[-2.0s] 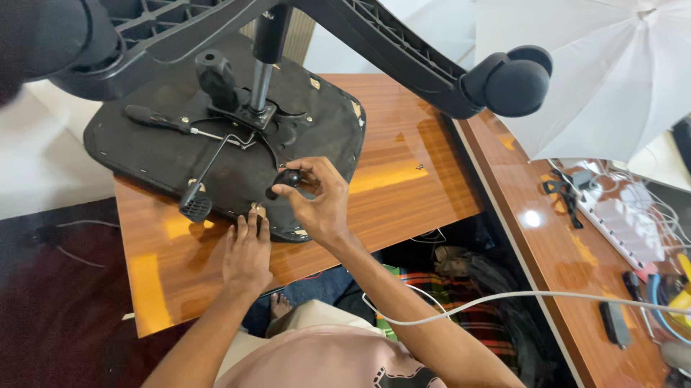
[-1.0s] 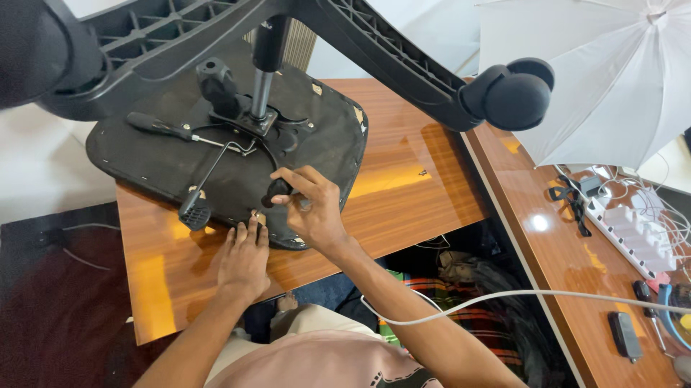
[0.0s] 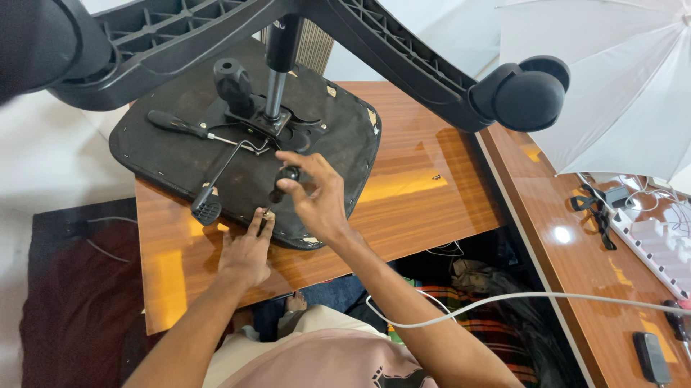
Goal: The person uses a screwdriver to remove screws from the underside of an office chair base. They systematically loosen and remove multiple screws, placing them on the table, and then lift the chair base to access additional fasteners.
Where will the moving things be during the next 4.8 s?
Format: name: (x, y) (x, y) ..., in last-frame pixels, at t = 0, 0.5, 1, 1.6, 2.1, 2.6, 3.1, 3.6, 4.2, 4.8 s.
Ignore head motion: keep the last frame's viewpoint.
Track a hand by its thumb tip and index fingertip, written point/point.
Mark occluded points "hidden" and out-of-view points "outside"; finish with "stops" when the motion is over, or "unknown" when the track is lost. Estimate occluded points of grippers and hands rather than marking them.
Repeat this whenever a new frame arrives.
left hand: (258, 268)/(270, 213) (255, 270)/(271, 213) (249, 265)/(270, 213) (249, 257)/(272, 218) (249, 256)/(270, 217) (252, 258)/(270, 217) (254, 257)/(271, 215) (253, 258)/(271, 215) (259, 254)/(270, 216) (250, 255)/(268, 215)
right hand: (283, 183)/(277, 160) (300, 177)/(287, 153) (290, 172)/(281, 153) (285, 174)/(282, 153) (287, 179)/(280, 156) (290, 177)/(278, 153) (290, 170)/(279, 150) (280, 174)/(277, 156) (289, 174)/(278, 155) (286, 173)/(279, 153)

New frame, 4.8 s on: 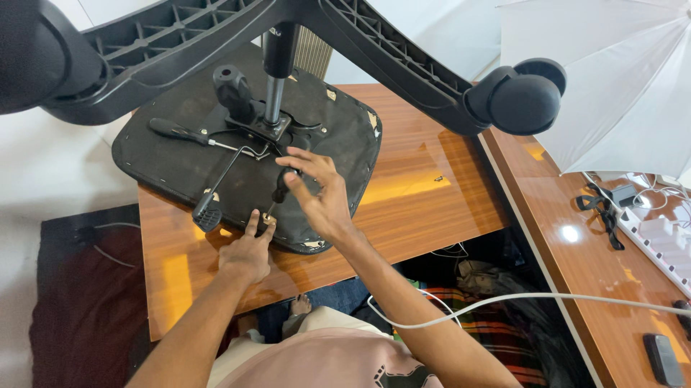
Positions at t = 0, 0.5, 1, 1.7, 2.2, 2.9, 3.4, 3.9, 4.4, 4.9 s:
right hand: (288, 180)/(280, 160) (283, 182)/(279, 163) (285, 181)/(280, 162) (291, 186)/(282, 165) (285, 181)/(279, 165) (294, 180)/(283, 158) (291, 183)/(278, 161) (283, 182)/(274, 166) (277, 182)/(273, 165) (274, 186)/(272, 166)

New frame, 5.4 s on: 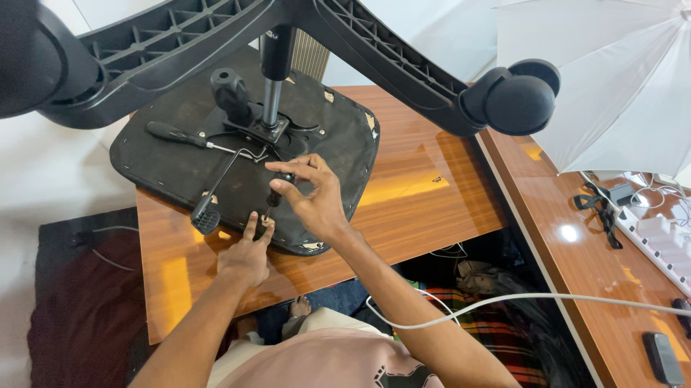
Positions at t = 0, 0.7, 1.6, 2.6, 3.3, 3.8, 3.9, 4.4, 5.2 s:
right hand: (277, 185)/(272, 165) (295, 178)/(279, 159) (284, 184)/(272, 162) (278, 186)/(275, 161) (286, 182)/(272, 159) (287, 180)/(271, 159) (279, 181)/(272, 162) (276, 181)/(271, 162) (283, 179)/(276, 157)

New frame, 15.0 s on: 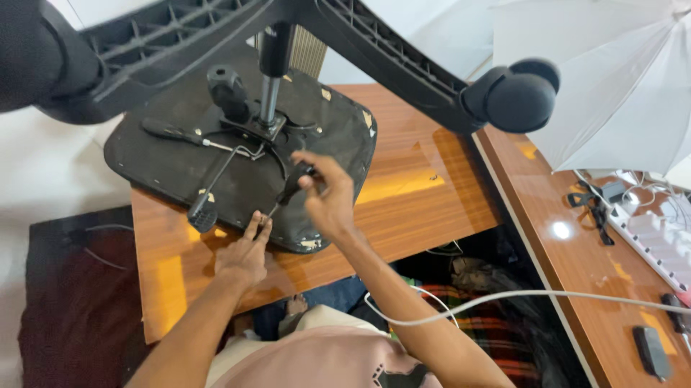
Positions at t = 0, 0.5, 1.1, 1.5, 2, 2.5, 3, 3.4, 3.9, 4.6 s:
black-handled screwdriver: (288, 192) (339, 180) (381, 195) (409, 220) (400, 151) (404, 145) (395, 165) (394, 175) (385, 217) (391, 179)
small silver screw: (263, 219) (268, 202) (274, 181) (274, 181) (274, 181) (274, 181) (274, 181) (274, 181) (274, 181) hidden
left hand: (251, 266)/(267, 219) (258, 259)/(266, 205) (272, 267)/(283, 217) (255, 265)/(249, 266) (310, 264)/(300, 261) (311, 258)/(307, 254) (316, 267)/(311, 261) (311, 268)/(303, 264) (252, 273)/(252, 266) (256, 242)/(248, 244)
right hand: (303, 177)/(297, 153) (357, 166)/(363, 143) (408, 167)/(410, 155) (378, 183)/(378, 182) (361, 137)/(372, 112) (360, 138)/(366, 129) (365, 139)/(373, 137) (370, 131)/(377, 135) (354, 177)/(362, 183) (352, 161)/(364, 166)

